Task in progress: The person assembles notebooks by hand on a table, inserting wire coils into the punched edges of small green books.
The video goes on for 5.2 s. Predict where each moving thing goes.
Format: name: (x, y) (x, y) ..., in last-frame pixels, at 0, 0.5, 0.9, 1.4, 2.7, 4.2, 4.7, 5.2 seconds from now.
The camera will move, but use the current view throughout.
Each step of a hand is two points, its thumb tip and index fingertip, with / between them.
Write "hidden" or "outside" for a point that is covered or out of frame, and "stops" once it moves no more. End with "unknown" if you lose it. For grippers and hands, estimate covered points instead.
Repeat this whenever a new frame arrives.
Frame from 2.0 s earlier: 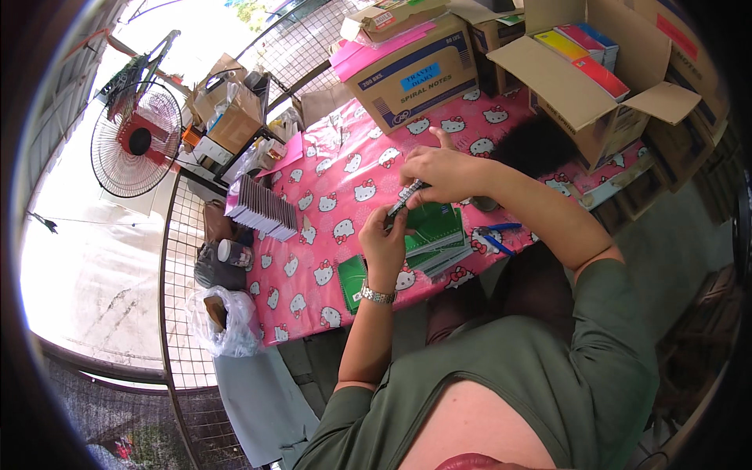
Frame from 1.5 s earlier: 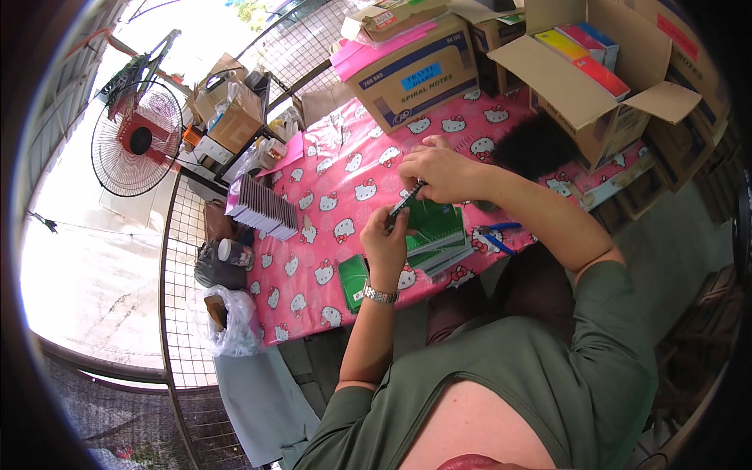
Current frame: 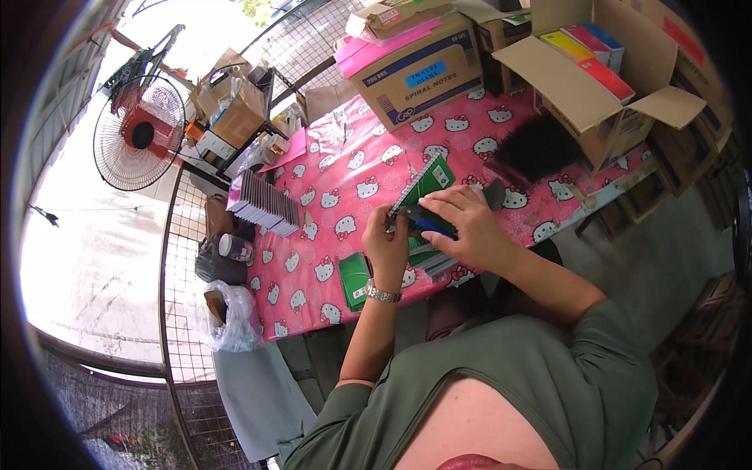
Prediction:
small green notebook: (424, 188) (402, 196) (354, 279) (350, 274) stops
small green notebook: (418, 233) (418, 233) (418, 233) (437, 208) (441, 207) (451, 213) (437, 218) (442, 209)
blue-handled pliers: (428, 224) (429, 233) (484, 238) (493, 237) stops
dark green rubber pad: (493, 194) (493, 194) (493, 194) (493, 194) hidden (449, 185) (438, 186) (429, 179)
black wire coil: hidden hidden hidden hidden (459, 195) (471, 213) (449, 204) (452, 201)
left hand: (400, 211)/(399, 209) (379, 227)/(375, 218) (342, 293)/(338, 291) (439, 242)/(437, 228) (427, 202)/(425, 191) (432, 214)/(423, 200) (410, 210)/(401, 201) (417, 208)/(410, 196)
right hand: (432, 236)/(427, 201) (436, 234)/(432, 216) (489, 226)/(491, 217) (513, 178)/(512, 174) (457, 194)/(449, 186) (461, 188)/(439, 188) (446, 182)/(427, 185) (433, 188)/(420, 185)

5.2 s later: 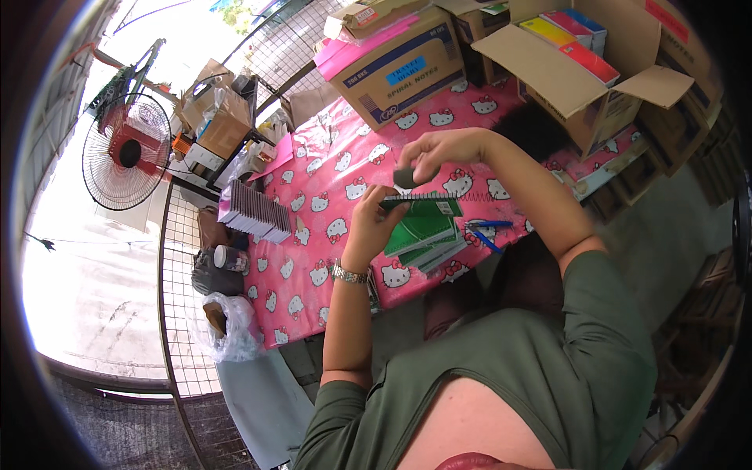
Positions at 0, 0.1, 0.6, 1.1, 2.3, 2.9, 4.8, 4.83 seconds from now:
small green notebook: (421, 209) (419, 208) (419, 194) (411, 197) (410, 194) (352, 284) (344, 279) (344, 279)
small green notebook: (418, 231) (418, 231) (418, 231) (418, 231) (418, 231) (418, 231) (414, 217) (414, 217)
blue-handled pliers: (482, 230) (482, 230) (482, 230) (487, 207) (396, 233) (478, 234) stops
dark green rubber pad: (412, 177) (411, 182) (462, 175) (471, 188) (471, 188) (471, 188) hidden hidden
black wire coil: (437, 197) (434, 199) (414, 179) (394, 183) (396, 187) hidden hidden hidden
left hand: (404, 207)/(396, 196) (403, 208)/(394, 196) (390, 197)/(386, 194) (385, 201)/(379, 203) (383, 218)/(379, 205) (338, 256)/(336, 252) (429, 205)/(425, 191) (428, 207)/(424, 192)
right hand: (417, 186)/(405, 184) (415, 182)/(401, 185) (454, 182)/(457, 167) (487, 217)/(492, 190) (414, 249)/(401, 215) (480, 238)/(476, 218) (443, 192)/(433, 175) (442, 194)/(431, 177)

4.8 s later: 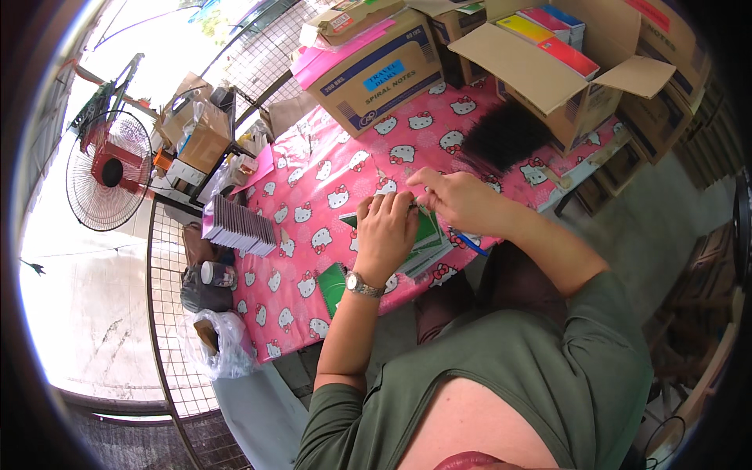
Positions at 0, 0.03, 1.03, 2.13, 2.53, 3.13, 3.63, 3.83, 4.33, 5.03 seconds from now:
small green notebook: (397, 224) (397, 224) (409, 224) (400, 218) (397, 195) (384, 216) (383, 217) (381, 217) (385, 220) (385, 197)
blue-handled pliers: (466, 241) (466, 241) (466, 241) (466, 241) (466, 241) (466, 241) (466, 241) (466, 241) (466, 241) (435, 213)
dark green rubber pad: hidden hidden (417, 187) (389, 175) (457, 195) (453, 200) stops
black wire coil: (425, 204) (425, 204) (453, 215) (410, 206) (395, 178) (372, 206) (371, 207) (369, 209) (372, 216) (379, 186)
left hand: (413, 210)/(408, 196) (412, 212)/(407, 197) (410, 218)/(395, 203) (381, 214)/(372, 206) (376, 209)/(370, 207) (375, 214)/(371, 211) (375, 213)/(372, 211) (376, 214)/(370, 210) (377, 214)/(363, 210) (369, 214)/(366, 213)
right hand: (426, 197)/(414, 180) (425, 198)/(413, 182) (429, 200)/(408, 195) (389, 176)/(376, 181) (448, 180)/(458, 170) (379, 200)/(382, 193) (381, 204)/(380, 196) (375, 200)/(378, 198) (386, 213)/(381, 201) (440, 228)/(440, 195)

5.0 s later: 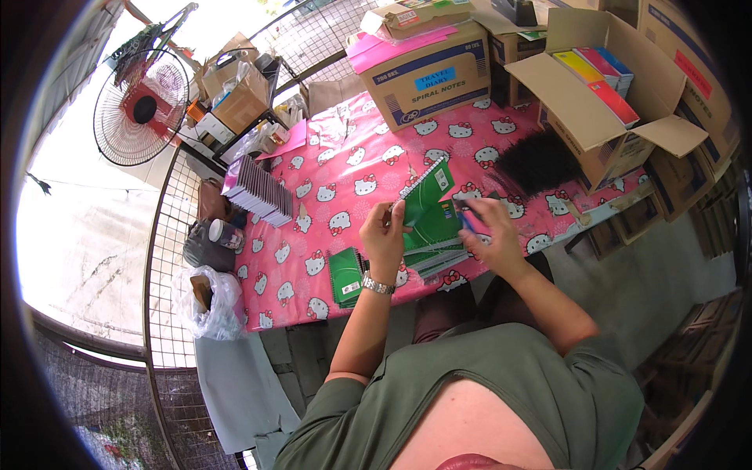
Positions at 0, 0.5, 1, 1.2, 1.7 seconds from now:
small green notebook: (425, 192) (417, 192) (343, 276) stops
blue-handled pliers: (466, 219) (424, 234) (482, 246) stops
black wire coil: (421, 180) (413, 189) (328, 277) stops
left hand: (401, 206)/(398, 204) (399, 217)/(395, 206) (329, 291)/(325, 290) (336, 289)/(329, 288) (441, 248)/(439, 233)
right hand: (465, 234)/(472, 203) (427, 250)/(423, 231) (485, 246)/(486, 233) (504, 199)/(507, 194) (516, 183)/(514, 176)

